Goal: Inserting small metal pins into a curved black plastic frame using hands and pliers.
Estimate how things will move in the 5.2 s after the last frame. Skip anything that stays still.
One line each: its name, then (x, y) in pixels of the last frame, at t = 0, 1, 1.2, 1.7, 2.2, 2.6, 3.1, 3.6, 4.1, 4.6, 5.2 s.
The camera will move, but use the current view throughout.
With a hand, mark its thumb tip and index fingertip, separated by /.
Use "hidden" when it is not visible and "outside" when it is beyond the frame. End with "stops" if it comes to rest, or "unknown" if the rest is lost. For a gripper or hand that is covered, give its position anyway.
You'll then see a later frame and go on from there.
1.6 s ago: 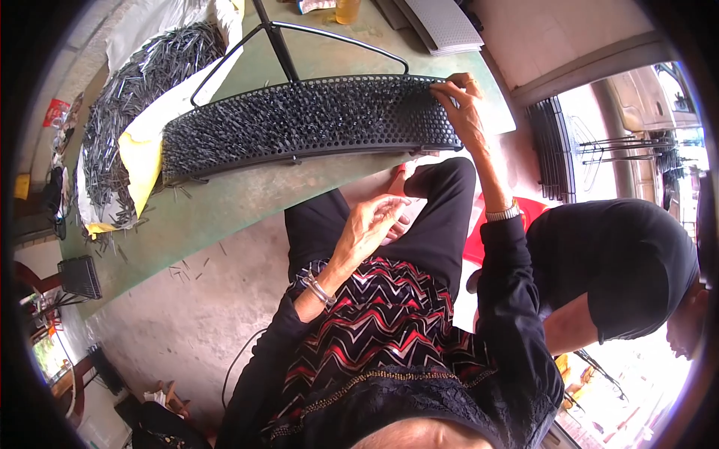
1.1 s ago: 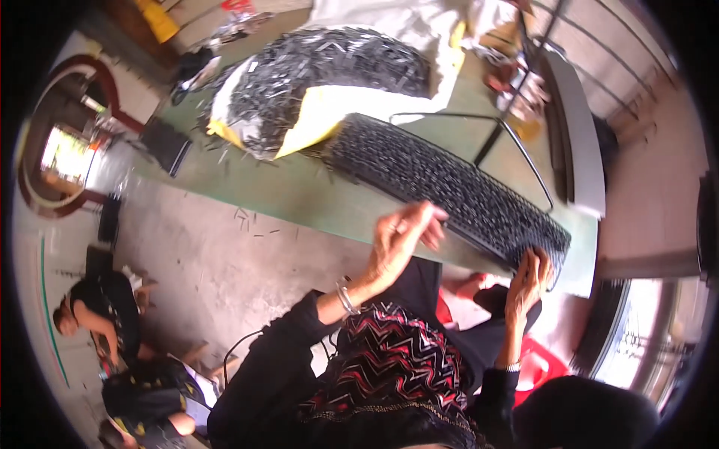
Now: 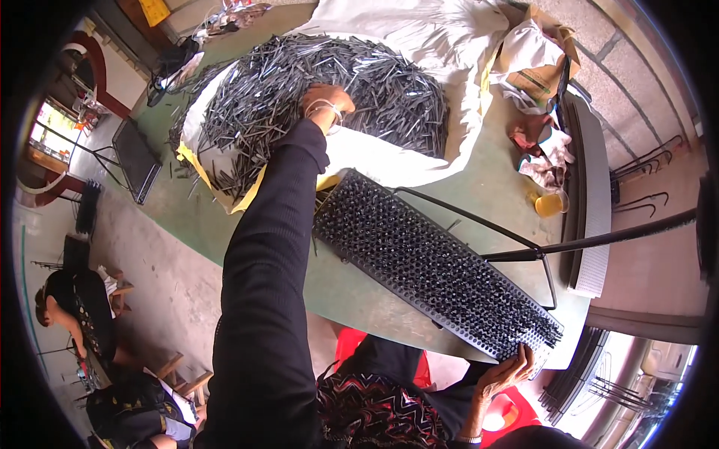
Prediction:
bundle of small metal pins: hidden hidden hidden (296, 102) (290, 112) (303, 164) (335, 229) (322, 235) (327, 249) (327, 262) (327, 268)
left hand: (345, 107)/(321, 98) (321, 100)/(308, 90) (305, 97)/(299, 95) (301, 74)/(301, 79) (289, 82)/(290, 85) (317, 185)/(320, 185) (338, 237)/(337, 229) (341, 244)/(340, 234) (345, 241)/(341, 230) (335, 250)/(338, 241) (331, 260)/(340, 256)
right hand: (514, 356)/(522, 345) (514, 355)/(521, 345) (513, 353)/(520, 343) (424, 283)/(417, 272) (375, 213)/(372, 211) (287, 207)/(345, 149) (313, 233)/(315, 231) (320, 228)/(319, 233) (332, 238)/(332, 239) (321, 254)/(325, 253) (314, 271)/(316, 259)

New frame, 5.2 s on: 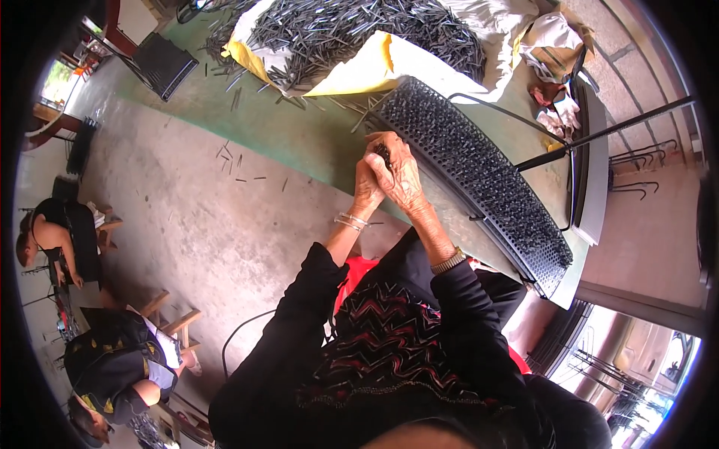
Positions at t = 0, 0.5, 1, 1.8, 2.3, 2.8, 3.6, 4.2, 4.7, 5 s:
bundle of small metal pins: (381, 154) (371, 148) (374, 147) (385, 139) (389, 166) (417, 175) (444, 194) (456, 215) (489, 294) (499, 305)
small metal pin: hidden hidden hidden hidden hidden hidden hidden (481, 250) (569, 292) (562, 266)
left hand: (384, 148)/(391, 148) (382, 151)/(388, 149) (390, 157)/(395, 157) (400, 162)/(404, 158) (412, 164)/(405, 157) (423, 157)/(425, 158) (456, 174)/(454, 178) (470, 194)/(468, 199) (498, 302)/(490, 306) (511, 315)/(504, 316)
right hand: (373, 150)/(372, 142) (378, 147)/(374, 143) (385, 156)/(383, 144) (388, 152)/(393, 133) (453, 164)/(440, 150) (456, 191)/(456, 165) (456, 226)/(465, 219) (488, 256)/(496, 255) (571, 298)/(570, 296) (569, 264)/(570, 263)

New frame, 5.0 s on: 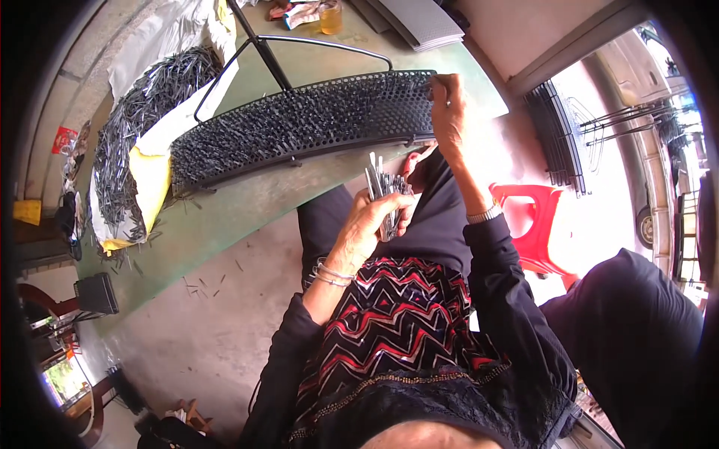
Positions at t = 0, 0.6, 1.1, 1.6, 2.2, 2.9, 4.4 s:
bundle of small metal pins: (386, 200) (398, 192) (405, 190) (406, 191) (408, 186) (414, 184) (420, 177)
left hand: (409, 194)/(409, 201) (419, 191)/(419, 195) (424, 194)/(424, 199) (426, 196)/(429, 192) (428, 188)/(433, 179) (431, 189)/(434, 188) (439, 188)/(433, 185)
right hand: (435, 81)/(436, 79) (420, 79)/(422, 78) (410, 133)/(411, 129) (417, 142)/(417, 143) (438, 83)/(438, 81) (416, 145)/(415, 145) (423, 147)/(428, 151)

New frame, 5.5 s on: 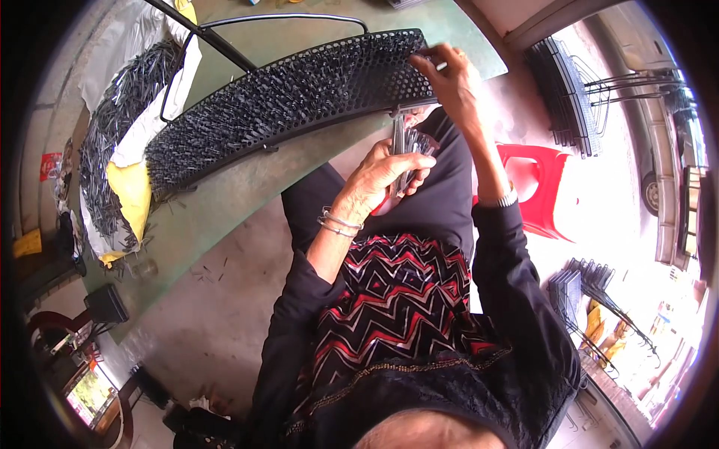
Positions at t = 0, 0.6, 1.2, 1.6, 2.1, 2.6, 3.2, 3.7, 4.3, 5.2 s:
bundle of small metal pins: (407, 154) (410, 151) (412, 149) (406, 149) (406, 140) (409, 143) (392, 152) (388, 143) stops
left hand: (430, 159)/(431, 152) (433, 158)/(429, 155) (434, 157)/(431, 152) (432, 160)/(428, 156) (431, 147)/(428, 141) (435, 149)/(427, 144) (414, 147)/(414, 137) (412, 142)/(411, 137) (414, 142)/(410, 140) (411, 141)/(408, 143)
right hand: (414, 67)/(420, 58) (452, 50)/(454, 51) (419, 44)/(424, 42) (417, 101)/(420, 92) (432, 83)/(434, 86) (419, 112)/(417, 110) (378, 45)/(380, 41) (369, 59)/(369, 50) (398, 87)/(399, 83) (381, 90)/(384, 83)

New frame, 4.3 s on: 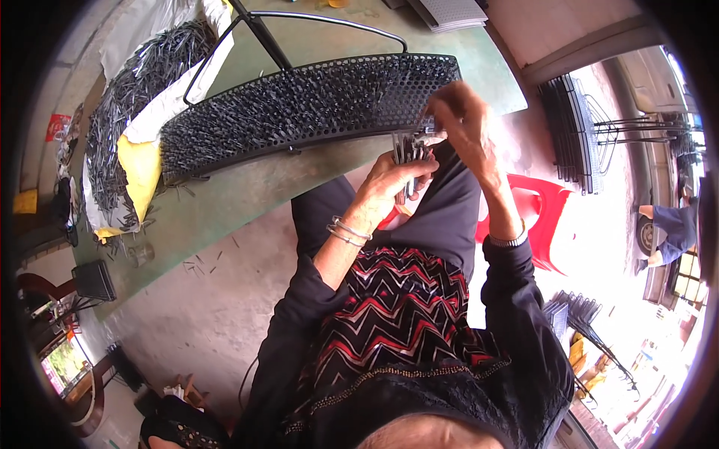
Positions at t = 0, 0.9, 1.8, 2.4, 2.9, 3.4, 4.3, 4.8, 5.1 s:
bundle of small metal pins: (409, 164) (409, 159) (416, 159) (418, 161) (415, 160) (409, 158) (404, 154) (402, 149) (397, 153)
left hand: (434, 165)/(430, 163) (432, 164)/(428, 165) (437, 163)/(428, 172) (435, 171)/(432, 173) (437, 164)/(433, 163) (426, 151)/(430, 146) (422, 145)/(423, 142) stops
right hand: (427, 110)/(428, 107) (411, 111)/(414, 104) (415, 67)/(417, 61) (420, 89)/(426, 81) (451, 79)/(450, 78) (423, 72)/(425, 66) (450, 72)/(450, 69) (428, 77)/(427, 71) (433, 107)/(435, 104)

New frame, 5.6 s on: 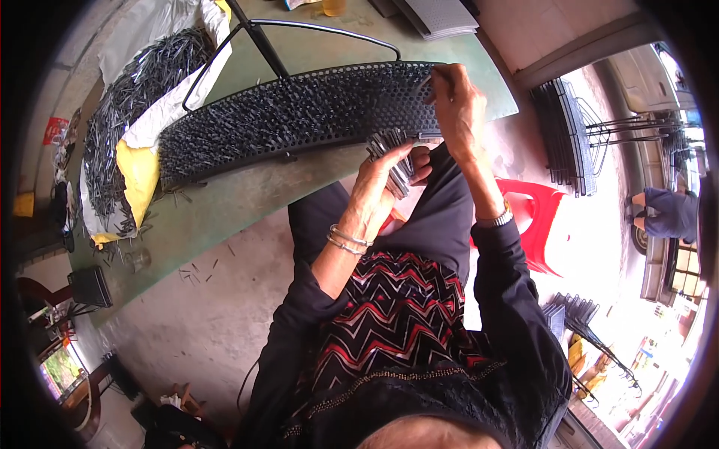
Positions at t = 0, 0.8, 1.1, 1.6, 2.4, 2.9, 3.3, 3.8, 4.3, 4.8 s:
bundle of small metal pins: (392, 158) (391, 162) (389, 160) (384, 161) (381, 161) stops
left hand: (407, 145)/(413, 143) (409, 150)/(409, 147) (403, 150)/(405, 147) (398, 145)/(404, 142) (396, 150)/(397, 145) (394, 150)/(394, 146) (394, 148)/(393, 144) stops
right hand: (438, 76)/(437, 72) (420, 83)/(418, 76) (417, 93)/(418, 87) (434, 85)/(434, 83) (403, 137)/(404, 137) (398, 137)/(398, 140) (401, 135)/(402, 139) (418, 76)/(420, 71) (401, 122)/(401, 115) (411, 76)/(414, 72)

